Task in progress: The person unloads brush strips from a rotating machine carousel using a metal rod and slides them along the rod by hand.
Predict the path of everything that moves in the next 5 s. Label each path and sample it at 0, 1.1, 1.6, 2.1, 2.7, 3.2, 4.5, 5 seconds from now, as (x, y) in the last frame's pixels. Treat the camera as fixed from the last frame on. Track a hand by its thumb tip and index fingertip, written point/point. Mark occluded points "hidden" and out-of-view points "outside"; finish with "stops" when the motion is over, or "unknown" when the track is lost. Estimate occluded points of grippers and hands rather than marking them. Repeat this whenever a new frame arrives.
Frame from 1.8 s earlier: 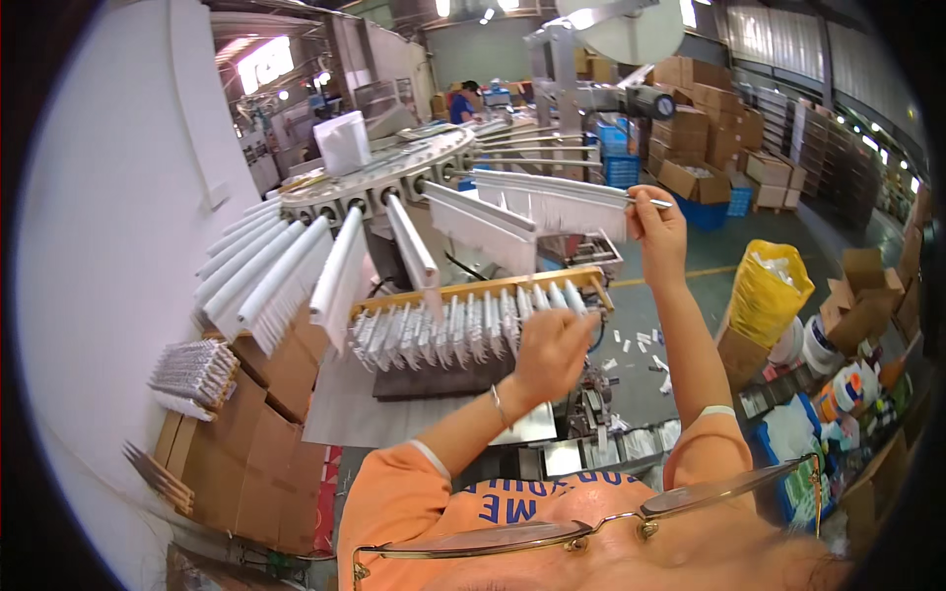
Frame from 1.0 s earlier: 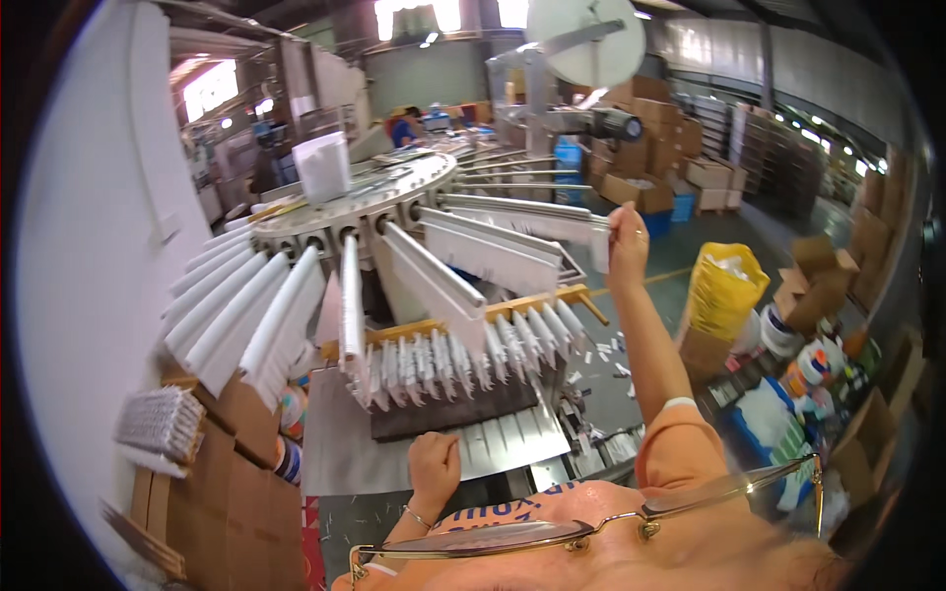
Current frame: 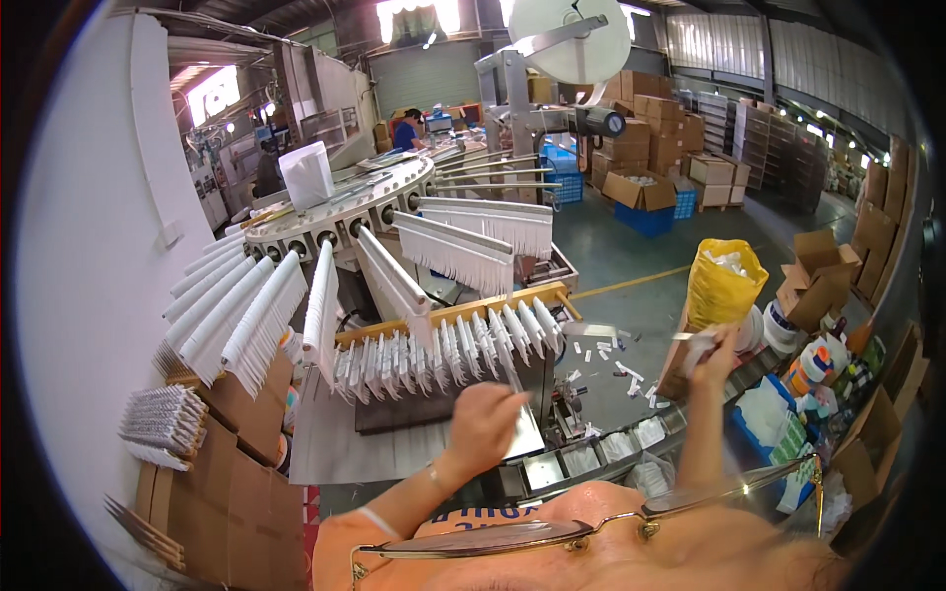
long metal rod: (698, 340) (358, 437) (326, 444) (361, 453) (360, 447) (383, 471) (448, 500) (592, 472)
bunch of white fringed strips: (346, 371) (346, 371) (362, 371) (335, 454) (353, 413) (360, 469) (433, 510) (588, 482)
left hand: (515, 412)/(524, 394) (345, 399)/(350, 388) (358, 356)/(368, 358) (354, 414)/(368, 407) (362, 367)/(379, 365) (386, 395)/(385, 363) (386, 432)/(399, 421) (508, 492)/(502, 510)
right hand: (735, 322)/(722, 342) (391, 543)/(381, 530) (338, 496)/(326, 479) (374, 527)/(368, 514) (373, 496)/(365, 484) (398, 533)/(390, 524) (550, 568)/(552, 564) (696, 487)/(693, 484)

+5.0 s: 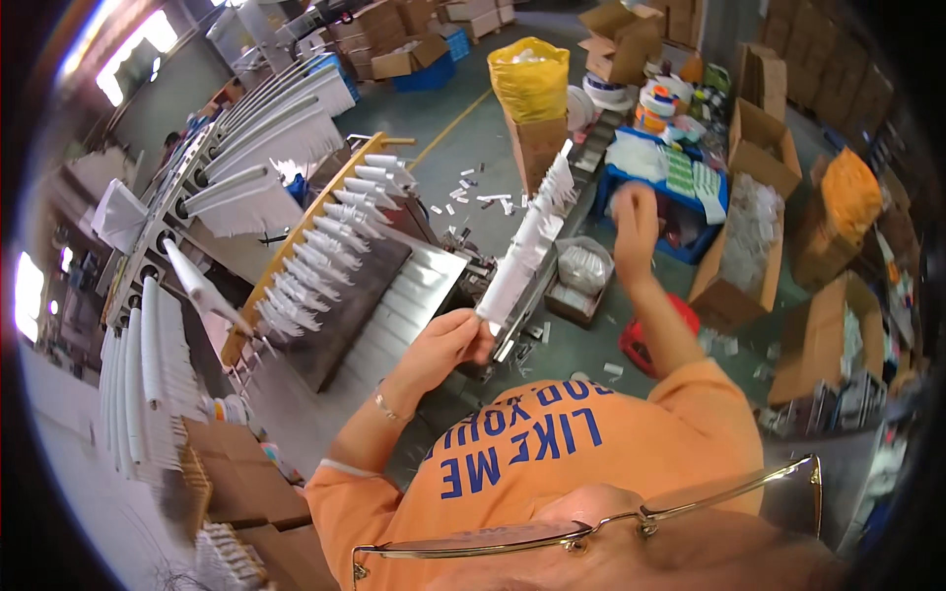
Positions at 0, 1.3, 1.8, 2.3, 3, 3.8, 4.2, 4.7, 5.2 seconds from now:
long metal rod: (526, 244) (584, 162) (576, 160) (574, 157) (583, 160) (593, 159) (595, 151) (582, 173) (594, 161)
bunch of white fringed strips: (529, 244) (617, 185) (602, 184) (600, 174) (601, 169) (604, 161) (603, 160) (599, 178) (607, 175)
left hand: (475, 318)/(485, 338) (583, 155)/(586, 148) (584, 150)/(585, 141) (580, 144)/(583, 140) (559, 138)/(559, 133) (555, 118)/(551, 114) (575, 162)/(567, 161) (572, 127)/(560, 128) (577, 158)/(568, 155)
right hand: (623, 198)/(619, 198) (655, 188)/(656, 182) (658, 180)/(657, 179) (658, 179)/(658, 177) (678, 183)/(678, 179) (686, 183)/(686, 182) (694, 181)/(692, 179) (684, 186)/(683, 184) (694, 184)/(694, 181)

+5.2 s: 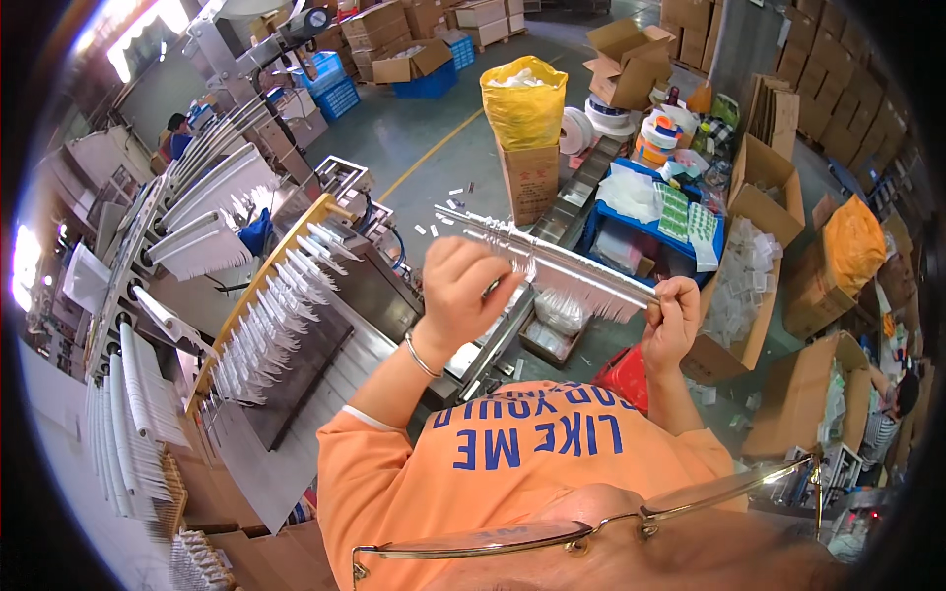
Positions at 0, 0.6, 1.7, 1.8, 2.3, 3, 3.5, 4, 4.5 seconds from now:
long metal rod: (548, 256) (539, 270) (556, 276) (556, 276) (563, 266) (476, 230) (369, 102) (283, 106) (232, 145)
bunch of white fringed strips: (562, 275) (567, 295) (559, 293) (564, 293) (562, 284) (478, 245) (373, 118) (276, 136) (236, 169)
left hand: (517, 270)/(504, 269) (505, 256)/(494, 263) (487, 256)/(495, 239) (489, 255)/(499, 240) (462, 230)/(475, 214) (381, 234)/(390, 224) (292, 137)/(288, 117) (322, 172)/(293, 139) (303, 298)/(291, 278)
right hand: (667, 293)/(666, 292) (660, 298)/(660, 296) (674, 298)/(674, 296) (674, 298)/(674, 296) (682, 296)/(682, 295) (606, 212)/(599, 209) (467, 74)/(450, 81) (337, 70)/(328, 74) (295, 83)/(291, 102)

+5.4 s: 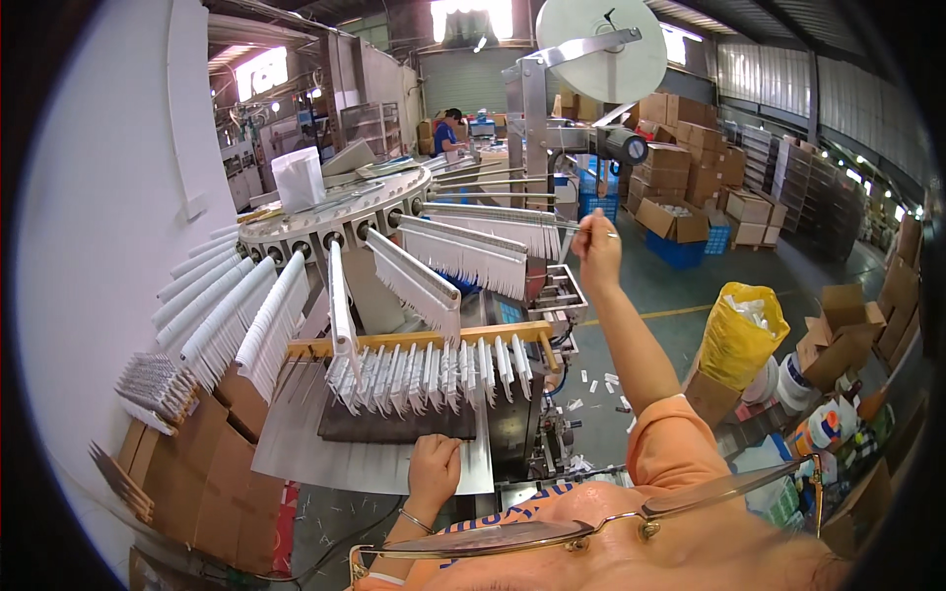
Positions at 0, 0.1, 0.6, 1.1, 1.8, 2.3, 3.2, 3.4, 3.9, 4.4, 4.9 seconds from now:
long metal rod: (506, 216) (548, 223) (628, 389) (550, 462) (326, 460) (298, 458) (320, 469) (327, 453) (344, 488) (362, 472) (458, 522)
bunch of white fringed strips: (497, 230) (354, 308) stops
bunch of white fringed strips: (343, 377) (343, 377) (343, 377) (343, 377) (343, 377) (351, 376) (280, 442) (316, 412) (315, 485) (338, 467) (446, 527)
left hand: (456, 450)/(459, 446) (455, 449)/(457, 445) (572, 433)/(594, 408) (545, 466)/(568, 437) (345, 380)/(356, 375) (360, 357)/(370, 357) (375, 354)/(384, 358) (365, 368)/(381, 364) (376, 396)/(384, 369) (368, 420)/(370, 378) (351, 443)/(361, 425)
right hand: (603, 212)/(588, 231) (636, 219)/(620, 236) (704, 353)/(690, 374) (548, 517)/(555, 508) (333, 551)/(326, 536) (301, 526)/(293, 512) (327, 518)/(319, 504) (331, 497)/(328, 484) (350, 550)/(342, 542) (376, 550)/(373, 540) outside

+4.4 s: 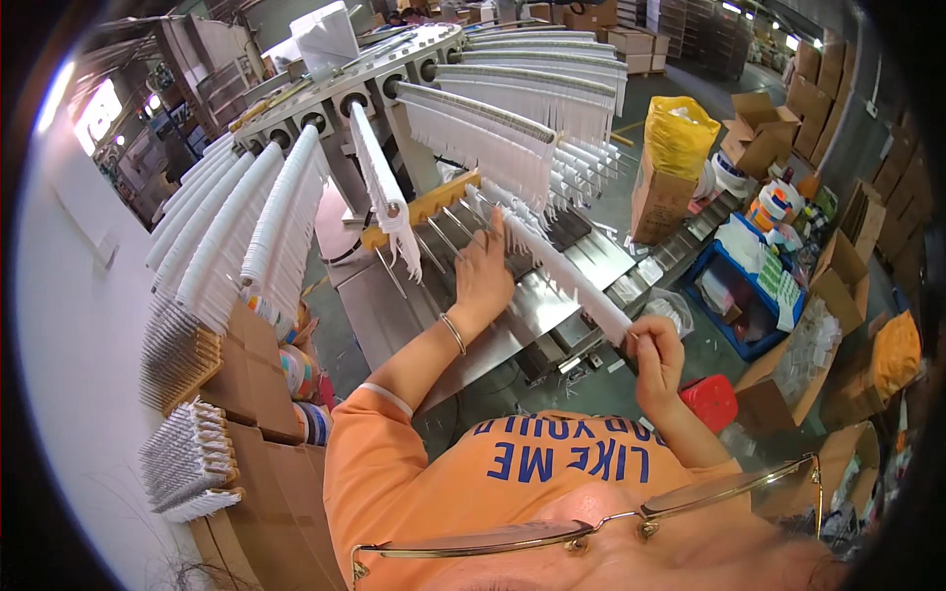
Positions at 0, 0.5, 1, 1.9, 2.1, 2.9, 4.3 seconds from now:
long metal rod: (573, 281) (624, 307) (641, 310) (724, 187) (723, 172) (729, 207) (732, 207)
bunch of white fringed strips: (571, 278) (626, 312) (646, 315) (745, 183) (743, 176) (769, 237) (767, 232)
left hand: (495, 264)/(490, 211) (528, 274)/(543, 237) (560, 277)/(567, 251) (735, 240)/(739, 248) (749, 233)/(752, 239) (759, 232)/(760, 227) (756, 222)/(754, 220)
right hand: (643, 336)/(633, 331) (711, 346)/(708, 341) (729, 334)/(726, 328) (726, 276)/(730, 268) (748, 244)/(750, 240) (767, 249)/(770, 245) (771, 245)/(773, 242)

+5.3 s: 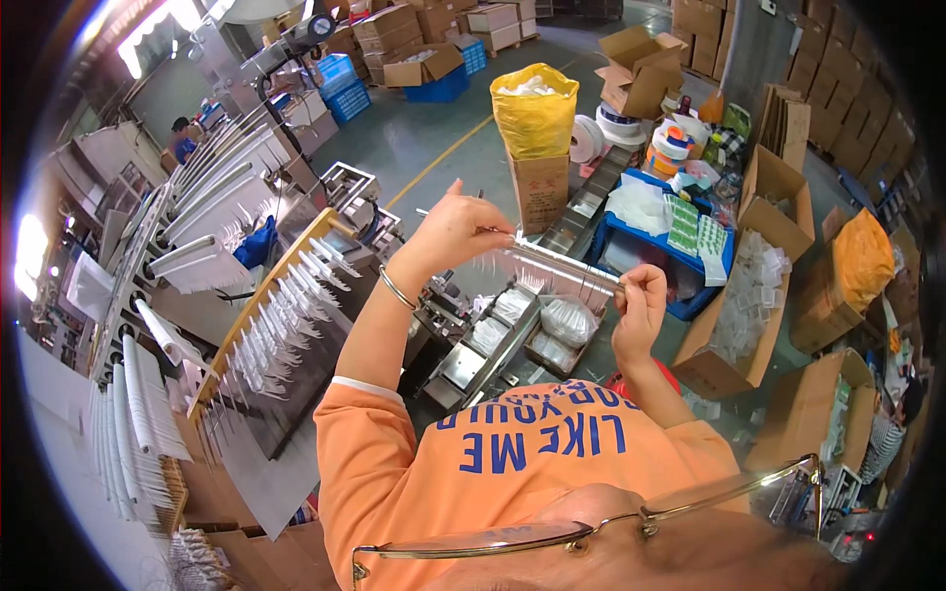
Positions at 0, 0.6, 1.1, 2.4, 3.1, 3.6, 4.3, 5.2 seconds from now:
long metal rod: (526, 248) (534, 250) (546, 243) (516, 187) (468, 145) (384, 121) (262, 120) (224, 157)
bunch of white fringed strips: (548, 272) (549, 272) (555, 260) (515, 207) (474, 155) (390, 130) (265, 136) (228, 170)
left hand: (506, 233)/(507, 227) (498, 223)/(498, 218) (431, 185)/(436, 181) (431, 193)/(438, 191) (397, 162)/(402, 159) (308, 144)/(309, 143) (385, 135)/(380, 112) (356, 399)/(351, 393)
right hand: (630, 285)/(632, 276) (639, 281)/(642, 274) (658, 278)/(661, 272) (602, 157)/(594, 158) (534, 112)/(529, 113) (448, 94)/(441, 96) (311, 83)/(301, 90) (279, 97)/(280, 116)

